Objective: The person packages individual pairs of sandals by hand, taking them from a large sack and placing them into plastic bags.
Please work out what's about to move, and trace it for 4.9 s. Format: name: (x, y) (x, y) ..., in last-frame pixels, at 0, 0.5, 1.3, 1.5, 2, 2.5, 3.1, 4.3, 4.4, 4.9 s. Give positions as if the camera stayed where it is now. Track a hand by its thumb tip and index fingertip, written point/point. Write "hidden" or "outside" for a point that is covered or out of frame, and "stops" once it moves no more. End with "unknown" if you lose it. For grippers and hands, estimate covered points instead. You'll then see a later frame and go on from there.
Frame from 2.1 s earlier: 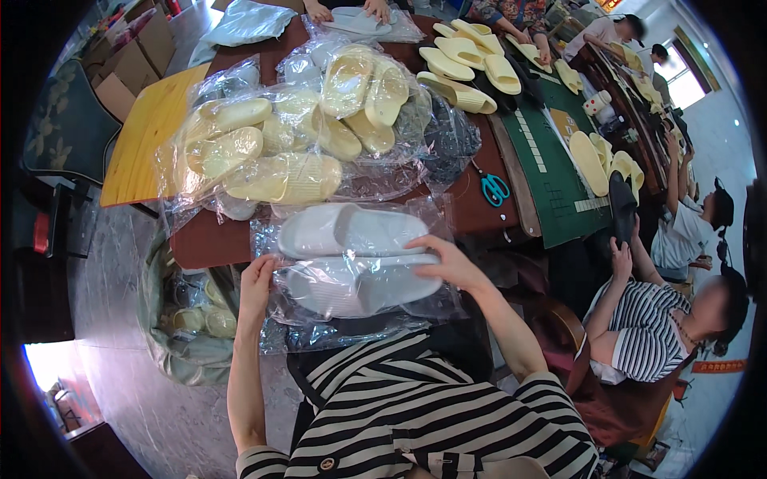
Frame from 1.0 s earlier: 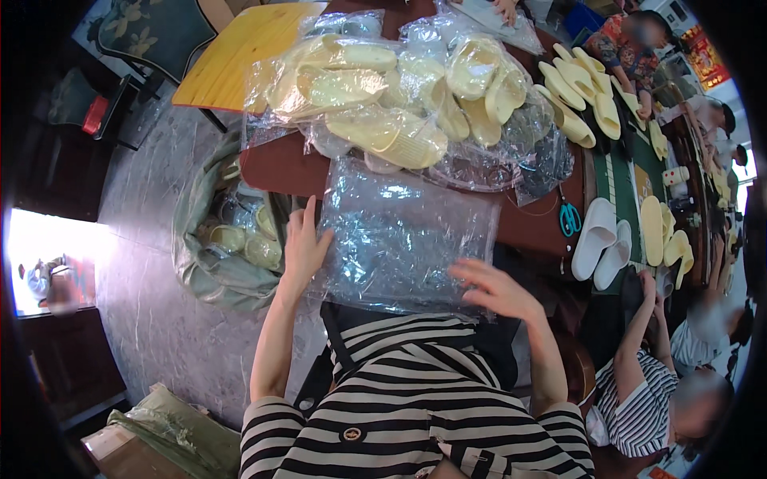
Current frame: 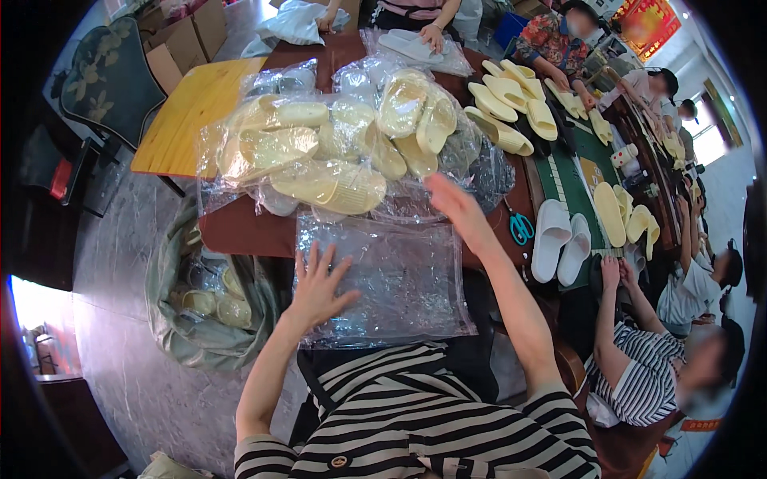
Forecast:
pair of yellow sandals: (417, 111) (439, 120) (368, 273) (360, 272) (360, 276) (359, 277) (448, 263) (558, 209) stops
clear plastic bag: (419, 111) (441, 122) (376, 275) (375, 276) (370, 279) (372, 282) (371, 278) (385, 276) stops
left hand: (353, 293)/(348, 259) (369, 303)/(365, 263) (311, 268)/(304, 246) (311, 278)/(294, 251) (309, 285)/(295, 252) (310, 284)/(301, 252) (294, 271)/(296, 260) (364, 310)/(363, 263) (363, 312)/(360, 268) (361, 292)/(355, 260)
right hand: (435, 201)/(426, 181) (489, 79)/(473, 72) (476, 269)/(452, 285) (478, 248)/(472, 251) (413, 283)/(413, 245) (407, 285)/(407, 249) (499, 278)/(497, 266) (469, 223)/(468, 209) (460, 232)/(459, 227) (474, 217)/(472, 219)

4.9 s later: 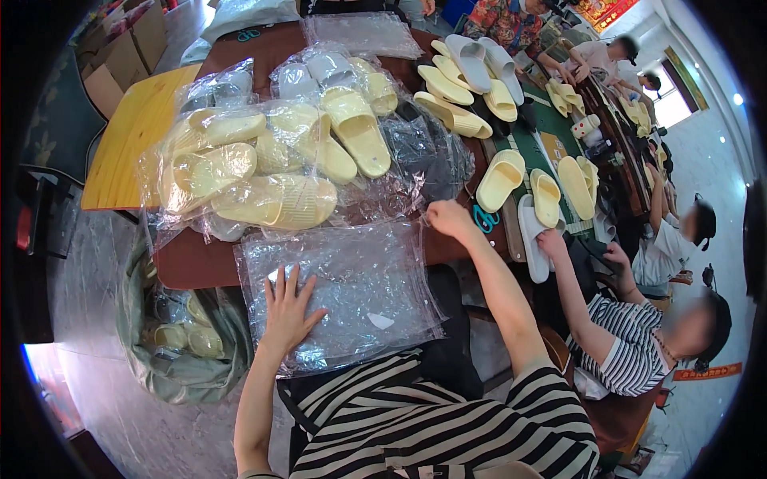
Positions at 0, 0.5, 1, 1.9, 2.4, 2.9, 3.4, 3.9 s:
pair of black sandals: (431, 158) (423, 153) (490, 107) (321, 296) (329, 294) (311, 292) (308, 288) (319, 292)
clear plastic bag: (431, 162) (423, 160) (483, 110) (327, 297) (334, 297) (321, 295) (321, 293) (328, 295)
thin plastic tie: hidden hidden hidden hidden (423, 191) (421, 212) (502, 258) hidden
left hand: (325, 312)/(313, 278) (328, 317)/(317, 282) (323, 308)/(316, 280) (282, 315)/(283, 300) (261, 299)/(272, 296) (244, 294)/(255, 294) (245, 297)/(244, 286) (253, 294)/(259, 291)
right hand: (433, 211)/(432, 213) (437, 169)/(437, 157) (518, 141)/(522, 128) (469, 219)/(469, 210) (432, 199)/(440, 189) (432, 226)/(433, 224) (509, 269)/(505, 266) (470, 275)/(467, 272)

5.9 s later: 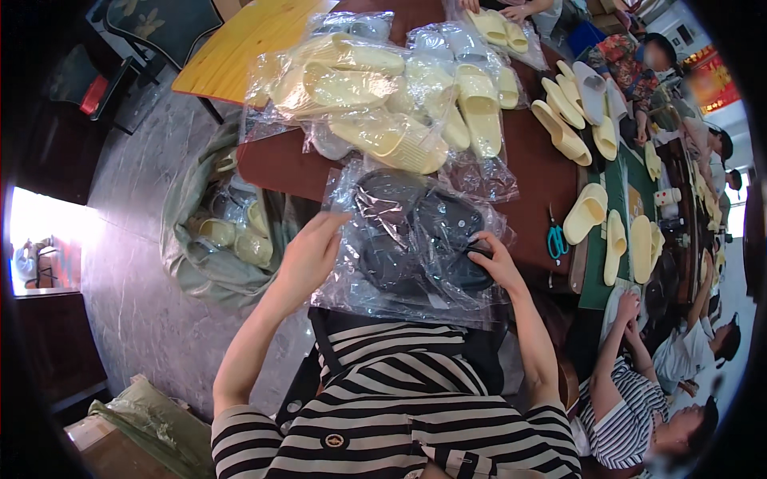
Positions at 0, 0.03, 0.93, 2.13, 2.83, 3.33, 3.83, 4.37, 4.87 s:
pair of black sandals: (419, 234) (421, 232) (587, 266) (465, 229) (471, 244) (470, 239) (488, 243) (584, 256) (605, 239)
clear plastic bag: (417, 239) (418, 238) (418, 248) (410, 255) stops
left hand: (333, 245)/(345, 222) (345, 226)/(351, 204) (376, 237)/(370, 206) (390, 236)/(388, 205) (434, 223)/(436, 218) (438, 220)/(441, 215) (447, 225)/(457, 210) (393, 251)/(398, 219) (401, 272)/(407, 235)
right hand: (470, 257)/(471, 243) (469, 257)/(470, 242) (611, 308)/(617, 295) (475, 229)/(476, 224) (471, 234)/(470, 229) (468, 234)/(468, 228) (444, 249)/(434, 233) (594, 255)/(601, 248) (520, 179)/(505, 176)

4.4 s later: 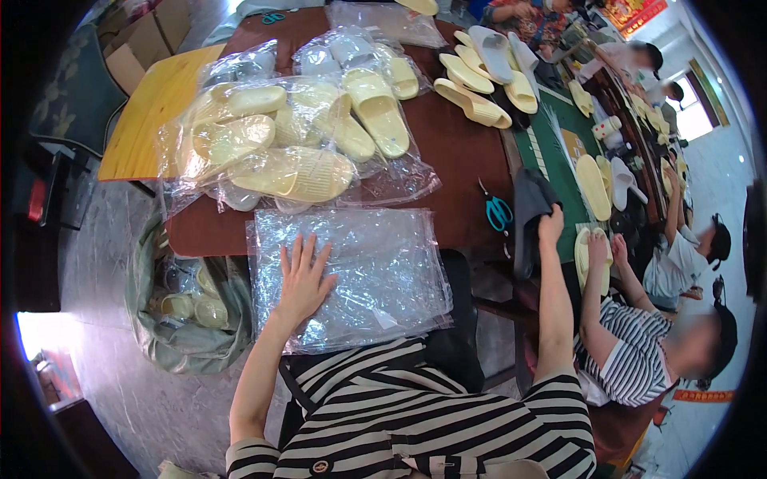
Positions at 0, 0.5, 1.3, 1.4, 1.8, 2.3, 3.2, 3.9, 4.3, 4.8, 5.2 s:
pair of black sandals: (532, 222) (517, 228) stops
pair of yellow sandals: (363, 117) (363, 117) (402, 236) (367, 272) (330, 284) (336, 282) (338, 271) (536, 210) (553, 180) (536, 175) (536, 175)
clear plastic bag: (373, 134) (373, 134) (431, 225) (394, 255) (347, 281) (353, 282) (357, 271) (350, 274) (355, 272) (349, 267) (349, 267)
left hand: (333, 277)/(328, 245) (347, 295)/(341, 258) (270, 244)/(304, 241) (265, 250)/(306, 251) (279, 259)/(288, 252) (285, 266)/(292, 263) (279, 264)/(287, 258) (260, 263)/(261, 253) (267, 263)/(245, 233) (292, 267)/(280, 238) (321, 293)/(306, 250)
right hand: (547, 213)/(553, 204) (437, 168)/(422, 169) (554, 174)/(487, 134) (518, 209)/(457, 158) (427, 265)/(410, 265) (405, 287)/(398, 267) (396, 282)/(388, 247) (560, 251)/(562, 237) (554, 198)/(563, 199) (374, 288)/(353, 256) (335, 197)/(335, 173)

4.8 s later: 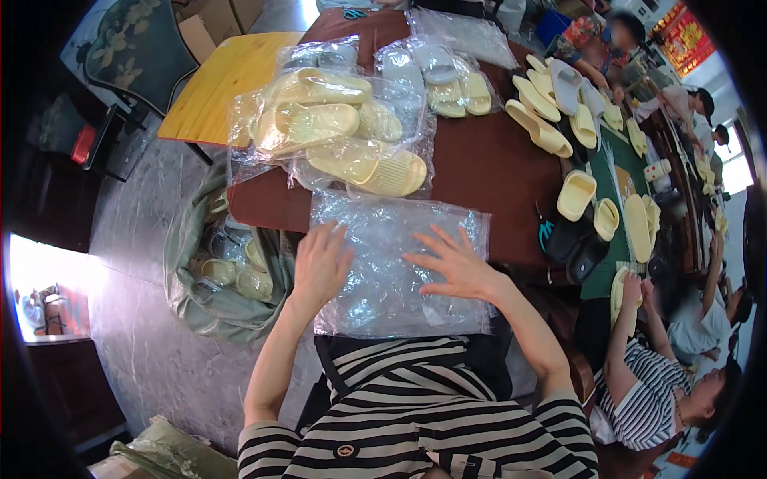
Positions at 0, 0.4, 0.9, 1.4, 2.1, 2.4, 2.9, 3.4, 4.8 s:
pair of yellow sandals: (308, 114) (308, 114) (321, 122) (380, 235) (371, 262) (372, 261) (375, 263) (446, 266) (421, 258)
clear plastic bag: (308, 116) (308, 116) (330, 120) (397, 239) (390, 265) (389, 265) (388, 264) (398, 265) (395, 270)
left hand: (349, 255)/(342, 225) (369, 285)/(363, 242) (375, 282)/(368, 245) (317, 244)/(333, 237) (319, 267)/(328, 260) (319, 266)/(328, 261) (309, 256)/(325, 261) (316, 252)/(307, 232) (367, 272)/(363, 242)
right hand: (425, 287)/(410, 254) (407, 195)/(409, 173) (372, 77)/(350, 79) (475, 250)/(437, 258) (435, 263)/(436, 247) (431, 259)/(428, 250) (426, 283)/(424, 264) (494, 275)/(493, 264) (546, 230)/(545, 221)

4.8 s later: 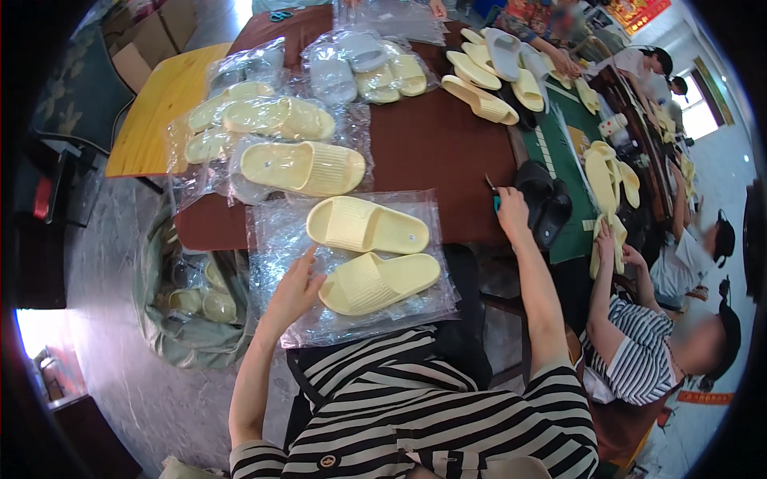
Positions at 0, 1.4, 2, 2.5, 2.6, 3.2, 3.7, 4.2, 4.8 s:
teal scissors: (496, 198) (453, 241) (460, 193) stops
left hand: (321, 278)/(312, 247) (373, 231)/(378, 226) (374, 248)/(382, 237) (374, 241)/(384, 231) (374, 242)/(384, 232) (374, 244)/(382, 236) (431, 281)/(443, 268) (329, 264)/(332, 236) (316, 239)/(303, 226)
right hand: (502, 202)/(500, 193) (449, 241)/(448, 218) (421, 236)/(420, 230) (411, 235)/(413, 230) (412, 234)/(414, 230) (479, 223)/(480, 224) (437, 260)/(424, 239) (513, 277)/(503, 278) (384, 268)/(384, 264)

